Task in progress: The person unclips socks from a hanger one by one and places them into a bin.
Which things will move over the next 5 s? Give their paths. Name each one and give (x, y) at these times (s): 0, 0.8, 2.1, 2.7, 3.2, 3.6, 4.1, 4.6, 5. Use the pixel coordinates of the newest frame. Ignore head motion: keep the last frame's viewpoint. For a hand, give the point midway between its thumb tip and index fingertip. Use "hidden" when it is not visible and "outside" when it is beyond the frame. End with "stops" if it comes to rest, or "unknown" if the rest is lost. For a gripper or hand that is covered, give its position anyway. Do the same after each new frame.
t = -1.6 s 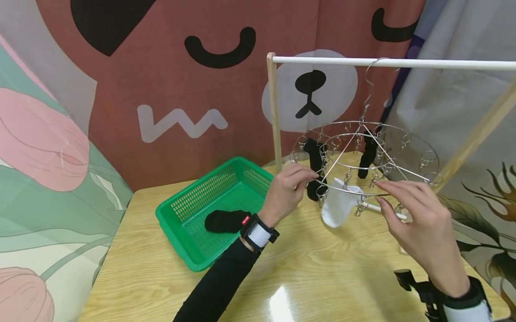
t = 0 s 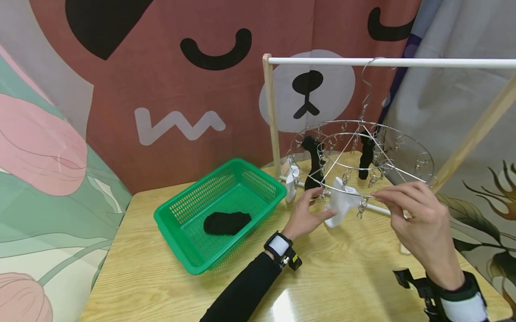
white ankle sock: (341, 202) (343, 204) (336, 216) (335, 219) (333, 220) (331, 220) (330, 221) (317, 226) (289, 210)
left hand: (332, 200) (345, 201) (340, 214) (342, 215) (344, 215) (341, 217) (336, 220) (326, 225) (299, 206)
right hand: (385, 194) (389, 196) (380, 204) (359, 184) (346, 182) stops

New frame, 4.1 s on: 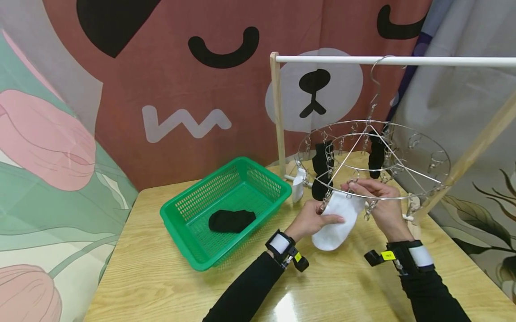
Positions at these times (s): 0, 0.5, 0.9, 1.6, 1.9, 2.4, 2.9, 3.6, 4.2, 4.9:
white ankle sock: (338, 221) (325, 225) (299, 208) (229, 177) (222, 178) (236, 198) (244, 212) (228, 223) stops
left hand: (342, 220) (331, 225) (305, 205) (234, 172) (225, 174) (231, 202) (241, 219) (271, 184) (310, 177) (325, 186)

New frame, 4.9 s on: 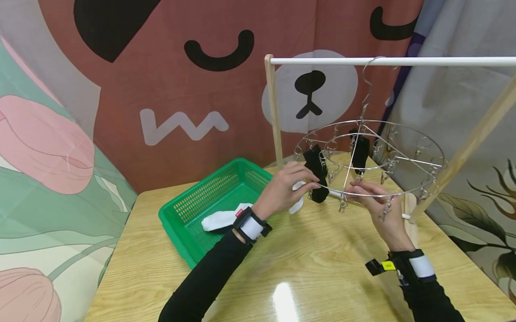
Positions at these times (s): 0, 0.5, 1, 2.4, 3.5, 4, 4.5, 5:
round metal clip hanger: (368, 159) (367, 159) (364, 159) stops
left hand: (321, 185) (325, 189) (332, 191) (312, 175) (317, 183) (319, 184) (319, 184) (307, 198)
right hand: (355, 187) (331, 233) (333, 210) (375, 199) (359, 191) (346, 196) stops

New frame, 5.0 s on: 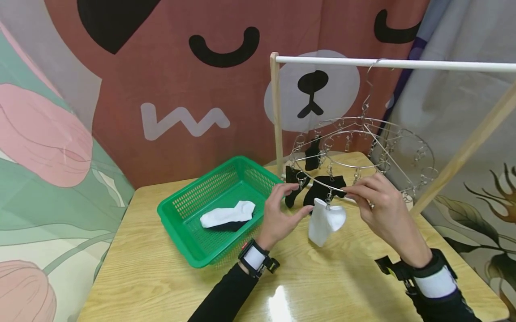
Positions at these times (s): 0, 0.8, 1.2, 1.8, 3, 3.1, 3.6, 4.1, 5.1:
white ankle sock: (325, 222) (328, 221) (330, 223) (322, 232) (321, 234) (321, 235) (321, 234) (320, 232) (298, 222)
left hand: (308, 197) (332, 210) (336, 219) (327, 227) (326, 229) (326, 230) (325, 231) (324, 230) (302, 221)
right hand: (350, 194) (351, 194) (352, 194) (347, 196) (332, 200) (330, 200) (327, 204) (327, 204) (327, 199)

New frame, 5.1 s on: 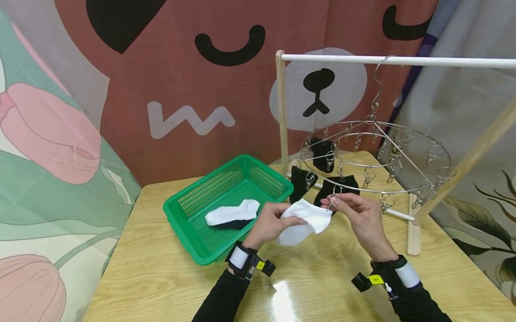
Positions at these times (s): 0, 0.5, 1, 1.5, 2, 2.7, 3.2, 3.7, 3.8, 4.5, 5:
white ankle sock: (303, 222) (289, 217) (271, 194) (242, 173) (224, 172) (241, 195) (250, 205) (233, 212) stops
left hand: (307, 220) (295, 209) (272, 185) (240, 165) (224, 168) (237, 199) (250, 210) (258, 186) (262, 179) (315, 174) (322, 179)

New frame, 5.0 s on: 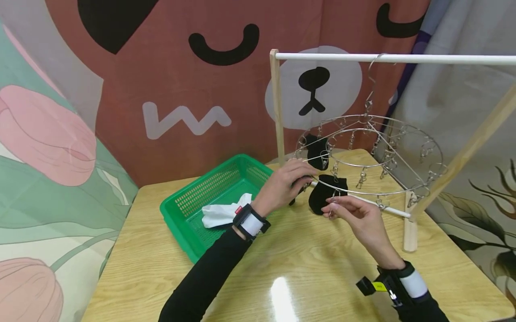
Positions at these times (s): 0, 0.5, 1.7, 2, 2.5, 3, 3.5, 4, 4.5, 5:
black ankle sock: (327, 193) (327, 193) (327, 193) (327, 193) (327, 193) (327, 193) (327, 193) (326, 198) (322, 208) (319, 210)
left hand: (317, 177) (322, 181) (324, 184) (318, 183) (313, 191) (325, 194) (335, 188) (343, 190) (327, 203) (329, 209)
right hand: (333, 204) (336, 214) (345, 193) (348, 191) (350, 195) (351, 196) (352, 196) (353, 197) (354, 197) (361, 193)

